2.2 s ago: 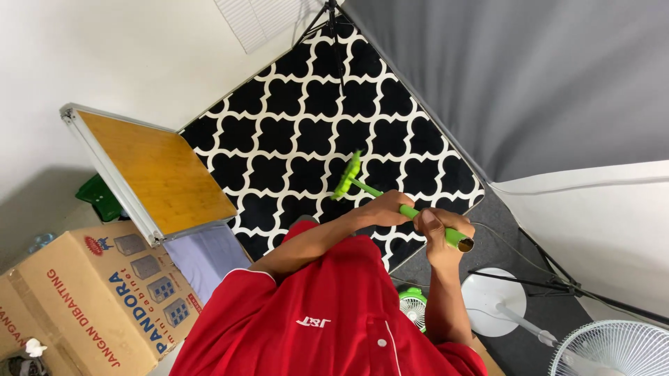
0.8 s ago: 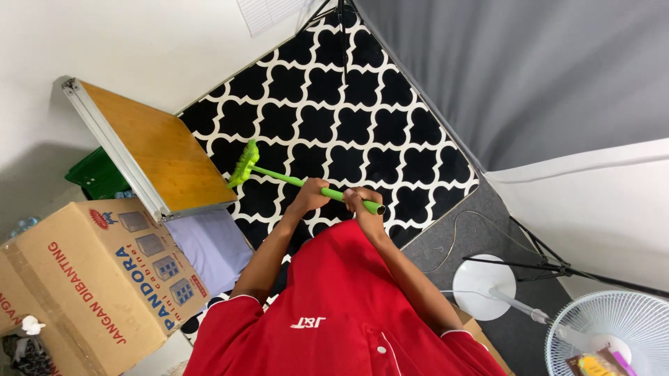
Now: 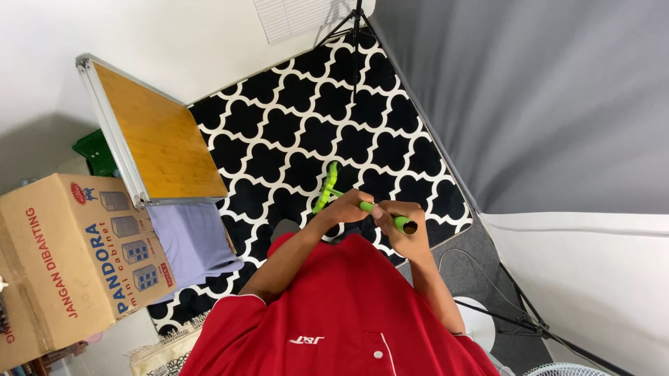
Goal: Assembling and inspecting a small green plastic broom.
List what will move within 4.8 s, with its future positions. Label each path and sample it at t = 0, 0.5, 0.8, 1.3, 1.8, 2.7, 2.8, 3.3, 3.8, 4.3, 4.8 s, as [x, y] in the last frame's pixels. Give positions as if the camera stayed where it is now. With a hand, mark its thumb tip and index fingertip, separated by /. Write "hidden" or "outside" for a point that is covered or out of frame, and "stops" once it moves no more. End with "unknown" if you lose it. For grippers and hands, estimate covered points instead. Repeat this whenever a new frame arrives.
green plastic broom: [340, 194] [310, 180] [328, 184] [263, 143] [275, 154] [248, 137] [267, 147] [228, 117] [241, 132] [202, 109] [236, 110]
left hand: [372, 210]/[365, 210] [347, 191]/[334, 194] [363, 201]/[355, 201] [300, 165]/[296, 164] [320, 179]/[315, 180] [286, 162]/[280, 162] [310, 169]/[298, 172] [273, 147]/[262, 148] [285, 158]/[281, 160] [242, 138]/[241, 137] [282, 146]/[281, 146]
right hand: [375, 208]/[378, 224] [376, 196]/[377, 216] [384, 191]/[381, 211] [308, 144]/[306, 164] [288, 141]/[286, 159] [279, 139]/[279, 155] [286, 144]/[289, 160] [258, 132]/[265, 151] [258, 128]/[263, 148] [228, 126]/[234, 142] [258, 118]/[265, 137]

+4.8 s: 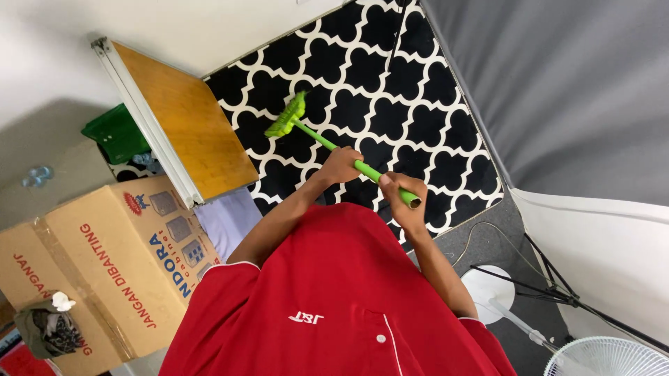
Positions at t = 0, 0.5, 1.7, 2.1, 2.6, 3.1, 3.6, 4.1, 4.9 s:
green plastic broom: [328, 144] [293, 96] [359, 143] [425, 193] [377, 144] [409, 152] [368, 105] [405, 156] [365, 126]
left hand: [360, 170]/[358, 169] [320, 127]/[318, 123] [376, 164]/[368, 163] [445, 208]/[434, 208] [397, 163]/[389, 162] [434, 173]/[425, 174] [394, 136]/[380, 137] [425, 192]/[419, 188] [380, 158]/[375, 155]
right hand: [384, 177]/[389, 197] [349, 142]/[342, 157] [409, 180]/[408, 193] [498, 226]/[500, 245] [429, 187]/[429, 200] [488, 175]/[479, 183] [505, 144]/[451, 162] [549, 176]/[499, 200] [455, 139]/[425, 156]

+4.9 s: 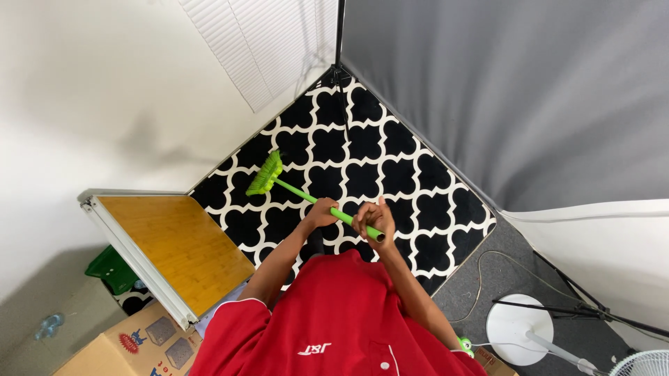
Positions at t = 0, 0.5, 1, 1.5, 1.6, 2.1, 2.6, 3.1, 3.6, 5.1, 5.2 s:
green plastic broom: [309, 198] [352, 216] [302, 206] [367, 225] [365, 224] [316, 176] [379, 216] [330, 162] [361, 199] [368, 221] [354, 222]
left hand: [340, 216]/[334, 214] [390, 225]/[377, 233] [336, 220]/[327, 222] [407, 243]/[395, 241] [406, 243]/[393, 241] [340, 190]/[340, 188] [411, 241]/[402, 240] [356, 184]/[350, 185] [388, 231]/[381, 226] [402, 233]/[395, 237] [391, 232]/[383, 236]
right hand: [385, 195]/[362, 220] [437, 215]/[400, 247] [394, 212]/[367, 233] [457, 215]/[425, 247] [454, 216]/[424, 250] [399, 194]/[372, 210] [492, 236]/[447, 263] [441, 218]/[396, 224] [448, 243]/[420, 250] [456, 235]/[443, 234] [443, 241]/[428, 241]

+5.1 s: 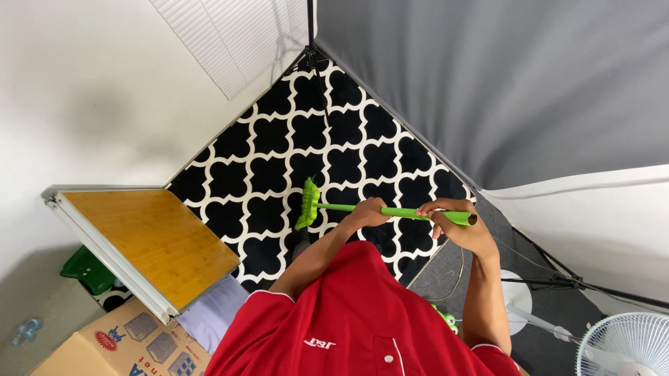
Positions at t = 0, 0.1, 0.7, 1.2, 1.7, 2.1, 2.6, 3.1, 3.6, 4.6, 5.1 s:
green plastic broom: [350, 208] [336, 210] [293, 216] [402, 219] [334, 230] [341, 228] [338, 226] [307, 221] [371, 235] [364, 232] [330, 230]
left hand: [386, 220]/[380, 223] [375, 218]/[368, 223] [325, 218]/[320, 216] [436, 223]/[428, 226] [368, 231]/[363, 233] [381, 230]/[377, 232] [386, 234]/[379, 234] [342, 229]/[339, 230] [410, 233]/[399, 236] [404, 234]/[397, 238] [368, 232]/[362, 237]
right hand: [435, 215]/[422, 215] [422, 221]/[408, 222] [355, 221]/[347, 221] [490, 235]/[477, 230] [413, 225]/[407, 232] [406, 224]/[402, 231] [418, 227]/[415, 244] [362, 235]/[360, 245] [424, 248]/[424, 259] [433, 236]/[429, 245] [409, 233]/[408, 245]

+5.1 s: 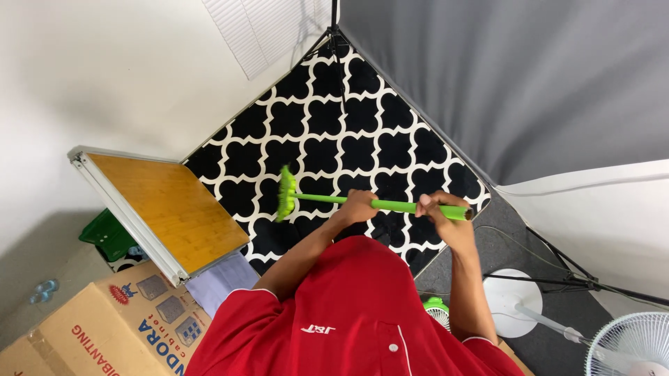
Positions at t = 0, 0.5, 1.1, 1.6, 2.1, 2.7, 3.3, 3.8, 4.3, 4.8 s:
green plastic broom: [341, 200] [370, 206] [322, 196] [355, 210] [336, 200] [338, 201] [362, 192] [432, 201] [382, 182] [332, 171]
left hand: [378, 207]/[371, 212] [406, 214]/[400, 217] [357, 205]/[350, 208] [391, 221]/[382, 224] [369, 213]/[362, 215] [373, 213]/[365, 214] [391, 209]/[383, 206] [458, 223]/[447, 219] [402, 205]/[397, 202] [359, 189]/[353, 186]
right hand: [421, 198]/[419, 210] [442, 203]/[444, 220] [398, 195]/[398, 212] [425, 214]/[424, 229] [408, 215]/[408, 225] [406, 204]/[409, 221] [450, 212]/[450, 230] [514, 220]/[513, 236] [466, 215]/[451, 221] [429, 172]/[403, 195]

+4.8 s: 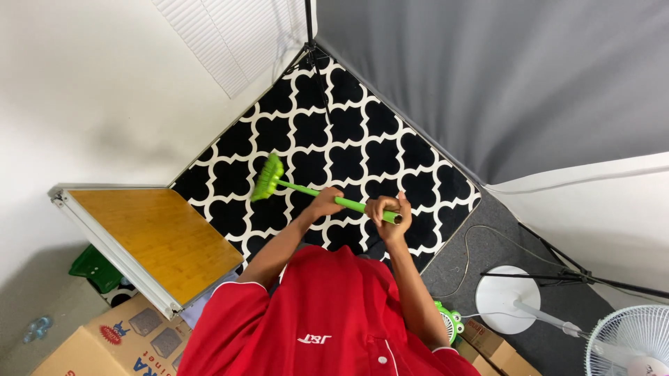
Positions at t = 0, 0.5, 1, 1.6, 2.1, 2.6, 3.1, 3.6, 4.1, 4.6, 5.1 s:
green plastic broom: [314, 192] [378, 214] [309, 185] [381, 216] [328, 182] [401, 222] [336, 182] [388, 216] [345, 192] [381, 213] [348, 200]
left hand: [344, 205]/[338, 203] [415, 236]/[406, 234] [338, 199]/[330, 199] [410, 231]/[403, 231] [349, 196]/[345, 195] [433, 238]/[424, 238] [372, 201]/[362, 203] [433, 208]/[414, 233] [377, 186]/[361, 208] [414, 204]/[401, 227] [378, 187]/[365, 216]
right hand: [407, 193]/[383, 218] [504, 228]/[475, 263] [411, 193]/[386, 216] [516, 235]/[463, 257] [436, 205]/[413, 224] [537, 234]/[501, 259] [474, 209]/[440, 231] [514, 228]/[495, 256] [444, 230]/[429, 245] [467, 236]/[467, 261] [436, 236]/[430, 252]

